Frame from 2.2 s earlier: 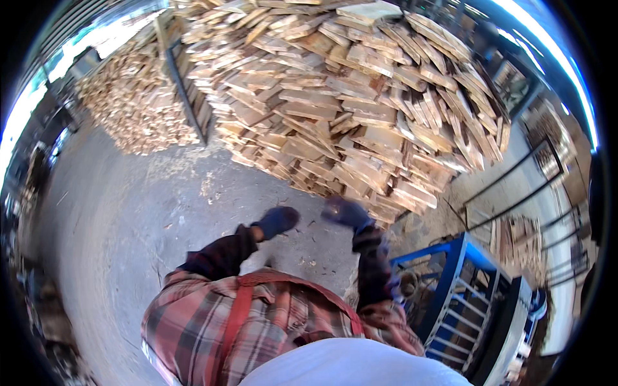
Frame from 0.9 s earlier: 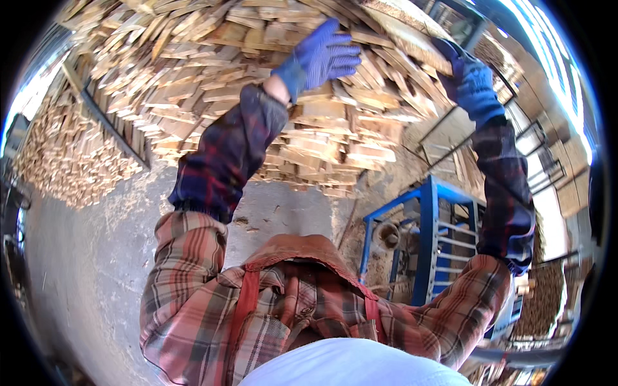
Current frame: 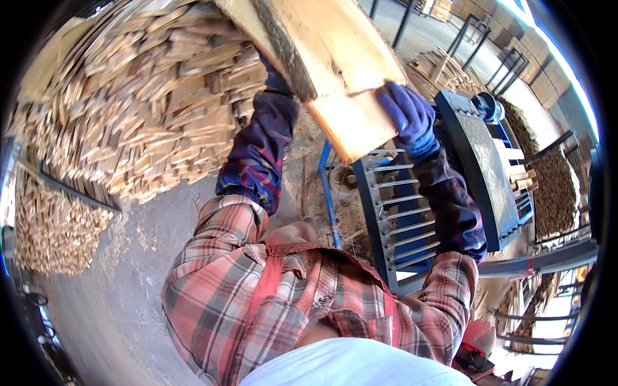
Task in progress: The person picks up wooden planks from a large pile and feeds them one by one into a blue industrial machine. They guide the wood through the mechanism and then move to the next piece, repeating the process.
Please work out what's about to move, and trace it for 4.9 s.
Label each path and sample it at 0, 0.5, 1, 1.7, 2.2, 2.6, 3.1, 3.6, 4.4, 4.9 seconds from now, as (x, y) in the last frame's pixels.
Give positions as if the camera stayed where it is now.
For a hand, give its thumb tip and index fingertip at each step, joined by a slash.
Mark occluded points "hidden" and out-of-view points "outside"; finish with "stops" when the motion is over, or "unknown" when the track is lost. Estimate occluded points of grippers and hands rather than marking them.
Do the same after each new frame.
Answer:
wide knotted plank with bark edge: (328, 41) (434, 107) (443, 128) (426, 207) (374, 183) (373, 173) (376, 171) (381, 180) hidden hidden
wide pale plank: (350, 121) (418, 152) (413, 126) (413, 126) (413, 126) (413, 126) (413, 126) (428, 124) (428, 177) (399, 149)
left hand: (252, 34)/(277, 14) (406, 70)/(422, 73) (415, 116)/(410, 110) (396, 198)/(392, 189) (344, 176)/(341, 170) (342, 163)/(340, 159) (340, 166)/(338, 158) (384, 138)/(384, 146) (392, 189)/(387, 187) (342, 163)/(338, 160)
right hand: (389, 110)/(382, 91) (443, 160)/(444, 146) (414, 150)/(422, 152) (408, 247)/(408, 246) (357, 216)/(372, 215) (346, 213)/(377, 200) (346, 209)/(373, 197) (378, 204)/(395, 198) (400, 230)/(397, 229) (355, 197)/(374, 193)

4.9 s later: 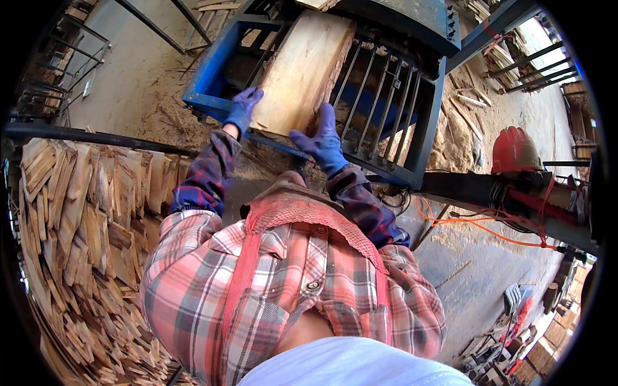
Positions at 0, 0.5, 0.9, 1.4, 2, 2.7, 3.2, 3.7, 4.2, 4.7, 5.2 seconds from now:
wide pale plank: (304, 73) (323, 63) (331, 45) hidden hidden hidden hidden hidden hidden hidden hidden
narrow bark-edged plank: (319, 4) (319, 4) outside (385, 78) (335, 72) (351, 37) hidden hidden hidden hidden hidden
left hand: (261, 91)/(257, 88) (292, 90)/(277, 79) (314, 20)/(317, 19) (355, 117)/(349, 117) (308, 91)/(306, 86) (345, 71)/(340, 62) (264, 139)/(260, 140) (201, 208)/(202, 208) (175, 268)/(175, 264) (96, 276)/(97, 263) (39, 284)/(28, 263)
right hand: (295, 132)/(317, 107) (314, 137)/(329, 108) (346, 85)/(350, 74) (370, 125)/(366, 119) (305, 132)/(326, 104) (352, 90)/(363, 78) (233, 133)/(227, 124) (102, 224)/(83, 213) unknown

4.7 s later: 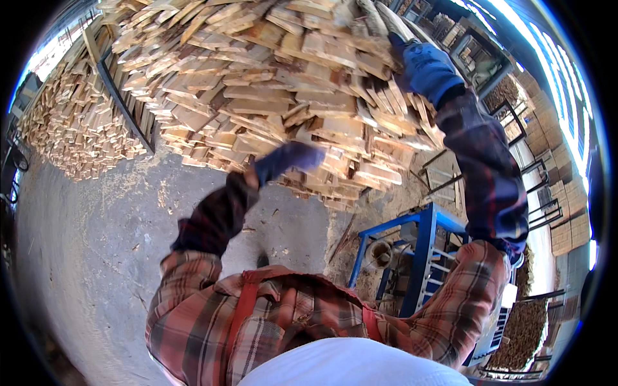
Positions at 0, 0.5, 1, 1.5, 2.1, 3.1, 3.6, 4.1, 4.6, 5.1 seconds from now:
thick brownish plank: (396, 27) (469, 192) (463, 264) (496, 248) (460, 280) (434, 280) (440, 270) hidden hidden hidden
narrow yellowish slab with bark: hidden (478, 319) (480, 308) (508, 292) (489, 303) (489, 303) (495, 272) (469, 334) (434, 331) (453, 302)
left hand: (315, 150)/(323, 154) (422, 124)/(426, 110) (454, 245)/(456, 242) (480, 238)/(480, 225) (440, 291)/(439, 281) (409, 288)/(410, 280) (451, 236)/(461, 231) (422, 311)/(429, 299) (388, 282)/(383, 273) (414, 270)/(410, 264)
right hand: (404, 77)/(397, 39) (467, 250)/(461, 237) (443, 314)/(447, 304) (447, 259)/(467, 252) (441, 301)/(436, 298) (396, 307)/(416, 299) (427, 280)/(436, 276) (432, 300)/(426, 295) (379, 312)/(397, 301) (392, 295)/(411, 285)

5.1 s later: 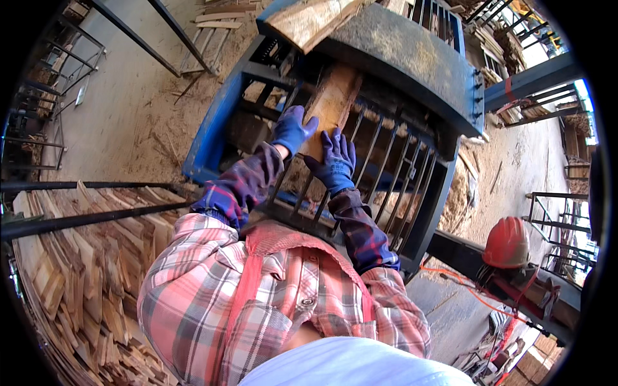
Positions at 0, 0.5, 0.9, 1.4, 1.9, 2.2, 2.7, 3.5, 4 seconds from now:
tapered wooden slab: (314, 19) (343, 55) (335, 175) (317, 137) (333, 96) (342, 80) hidden hidden hidden
left hand: (312, 111)/(305, 109) (327, 88)/(331, 88) (307, 158)/(300, 147) (289, 141)/(286, 131) (313, 99)/(310, 99) (259, 178)/(258, 175) (233, 277)/(233, 274) (205, 350)/(201, 346) (157, 367)/(155, 357)
right hand: (308, 159)/(326, 132) (364, 104)/(355, 99) (338, 168)/(335, 160) (287, 184)/(308, 156) (318, 131)/(330, 118) (263, 199)/(267, 186) (232, 286)/(223, 272) unknown

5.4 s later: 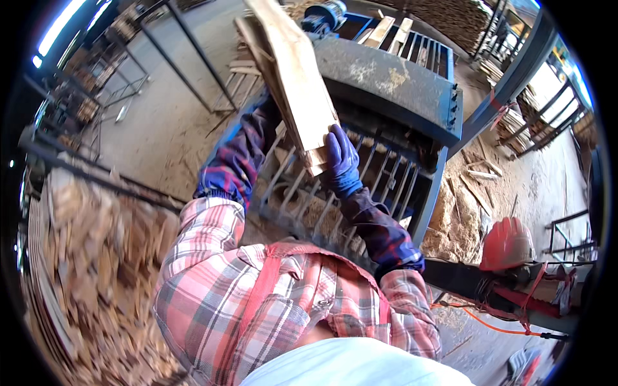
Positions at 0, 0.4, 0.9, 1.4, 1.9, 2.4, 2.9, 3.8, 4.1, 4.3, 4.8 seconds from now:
crooked pale plank: (299, 77) (307, 101) (315, 99) (366, 183) (351, 216) (350, 184) (352, 160) hidden hidden hidden hidden
narrow rough plank: hidden hidden (321, 130) (321, 130) (321, 130) (321, 130) (332, 109) (304, 225) (309, 192) (313, 184) hidden
flat pale plank: hidden hidden hidden (297, 131) (297, 131) (297, 131) (297, 131) (297, 131) (297, 131) (297, 131) (334, 174)
left hand: (270, 87)/(286, 84) (291, 125)/(285, 113) (296, 129)/(286, 122) (341, 218)/(341, 211) (327, 234)/(325, 224) (331, 217)/(322, 207) (331, 140)/(335, 126) (284, 220)/(282, 215) (292, 200)/(286, 195) (314, 157)/(299, 136) (335, 203)/(337, 185)
right hand: (321, 171)/(325, 158) (285, 171)/(299, 148) (325, 135)/(318, 136) (356, 246)/(360, 231) (331, 273)/(348, 248) (333, 240)/(344, 216) (354, 176)/(356, 167) (287, 269)/(301, 240) (294, 242)/(304, 215) (302, 224)/(312, 197) (343, 180)/(336, 177)

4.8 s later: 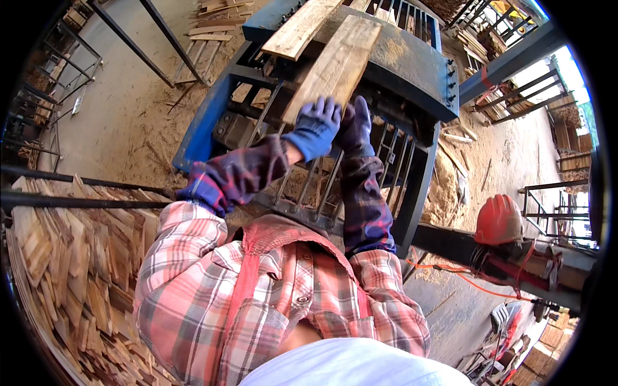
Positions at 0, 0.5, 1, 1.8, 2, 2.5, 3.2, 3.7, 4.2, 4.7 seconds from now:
flat pale plank: (334, 69) (288, 150) (304, 105) hidden hidden hidden hidden hidden hidden hidden
slim straight plank: (302, 25) (302, 25) (302, 25) (331, 129) (295, 145) (299, 116) (283, 90) hidden hidden hidden
left hand: (327, 127)/(334, 108) (260, 152)/(258, 147) (284, 125)/(274, 117) (297, 159)/(284, 144) (263, 161)/(263, 160) (270, 136)/(265, 137) (235, 145)/(232, 143) (140, 232)/(137, 238) (122, 260)/(126, 254) (104, 258)/(111, 245)
right hand: (340, 105)/(333, 102) (278, 182)/(292, 159) (286, 167)/(302, 137) (326, 152)/(315, 149) (288, 161)/(285, 158) (272, 177)/(285, 150) (235, 139)/(235, 132) (166, 273)/(169, 267) (144, 299)/(147, 296) (154, 295)/(156, 295)

